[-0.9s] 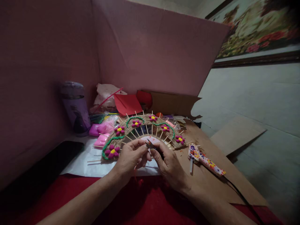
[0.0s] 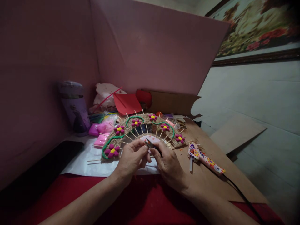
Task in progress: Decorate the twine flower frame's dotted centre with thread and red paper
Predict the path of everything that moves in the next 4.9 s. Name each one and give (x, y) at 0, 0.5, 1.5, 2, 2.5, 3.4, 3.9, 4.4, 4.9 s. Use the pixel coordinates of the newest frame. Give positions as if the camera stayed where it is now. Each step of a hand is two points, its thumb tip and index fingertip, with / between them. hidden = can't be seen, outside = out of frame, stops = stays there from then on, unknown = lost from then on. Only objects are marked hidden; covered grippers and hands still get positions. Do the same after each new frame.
small thread snips: (152, 145) (159, 142) (153, 144) (153, 145) (152, 145) (153, 145) (155, 145) (152, 164) (152, 164)
short piece of thread: (148, 148) (150, 145) (149, 147) (149, 147) (149, 147) (150, 149) (144, 153) (147, 156) (151, 159)
left hand: (152, 145)/(149, 149) (151, 143)/(149, 148) (150, 143)/(148, 143) (151, 145)/(149, 145) (152, 144)/(149, 148) (153, 146)/(152, 151) (150, 141)/(147, 144) (151, 144)/(149, 147) (143, 138)/(146, 143)
right hand: (151, 149)/(148, 146) (159, 141)/(155, 142) (153, 147)/(148, 146) (153, 148)/(148, 146) (152, 148)/(148, 144) (153, 148)/(149, 148) (154, 147)/(153, 146) (147, 158)/(144, 140) (153, 148)/(152, 152)

